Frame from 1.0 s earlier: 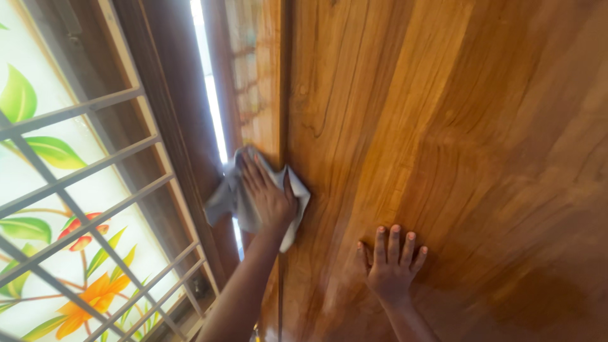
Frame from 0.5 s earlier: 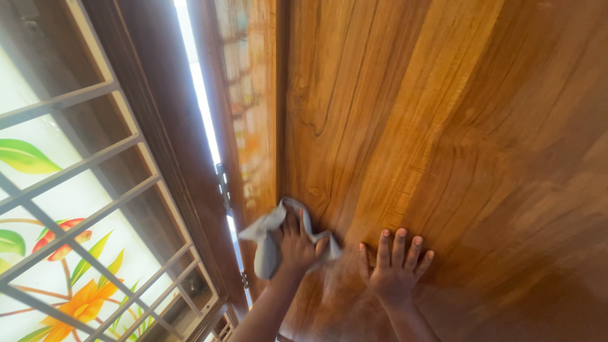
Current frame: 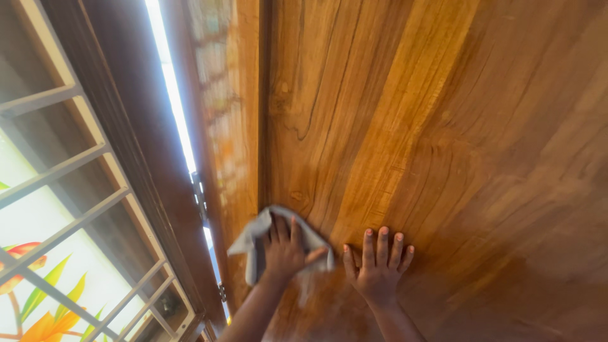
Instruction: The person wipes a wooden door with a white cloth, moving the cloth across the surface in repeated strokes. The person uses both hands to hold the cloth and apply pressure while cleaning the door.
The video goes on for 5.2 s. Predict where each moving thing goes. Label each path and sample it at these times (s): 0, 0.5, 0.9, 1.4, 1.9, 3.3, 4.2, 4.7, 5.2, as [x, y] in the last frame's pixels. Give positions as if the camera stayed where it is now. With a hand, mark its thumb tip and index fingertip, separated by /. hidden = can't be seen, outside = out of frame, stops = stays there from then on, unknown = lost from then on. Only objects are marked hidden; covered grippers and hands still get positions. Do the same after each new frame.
white cleaning cloth: [278, 244] [341, 229] [358, 235] [324, 212] [362, 265] [446, 261] [371, 231] [422, 251] [298, 224]
left hand: [325, 254]/[292, 218] [394, 241]/[369, 198] [346, 240]/[344, 215] [270, 221]/[254, 190] [272, 207]/[258, 187] [271, 218]/[257, 187] [268, 215]/[254, 190] [268, 213]/[253, 189] [258, 231]/[254, 189]
right hand: [348, 248]/[370, 229] [343, 272]/[373, 246] [341, 246]/[393, 219] [272, 204]/[288, 176] [324, 265]/[363, 238] [446, 233]/[517, 240] [341, 213]/[382, 192] [412, 221]/[473, 218] [265, 205]/[273, 182]

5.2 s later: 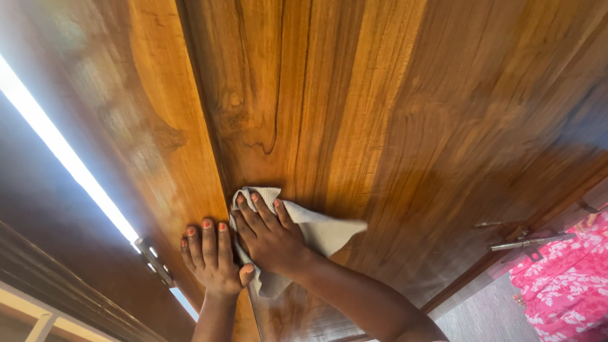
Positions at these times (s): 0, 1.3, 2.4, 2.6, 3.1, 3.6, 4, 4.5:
white cleaning cloth: [283, 237] [378, 225] [428, 209] [397, 203] [302, 237] [301, 238] [286, 247] [317, 275]
left hand: [248, 267]/[220, 223] [239, 233]/[227, 216] [247, 241]/[213, 224] [243, 252]/[211, 226] [237, 264]/[209, 236] [231, 260]/[204, 233] [236, 257]/[210, 229] [236, 255]/[211, 229]
right hand: [238, 233]/[237, 205] [353, 210]/[390, 186] [409, 187]/[462, 169] [349, 190]/[401, 158] [251, 236]/[257, 202] [247, 240]/[248, 207] [243, 241]/[239, 213] [289, 288]/[285, 260]

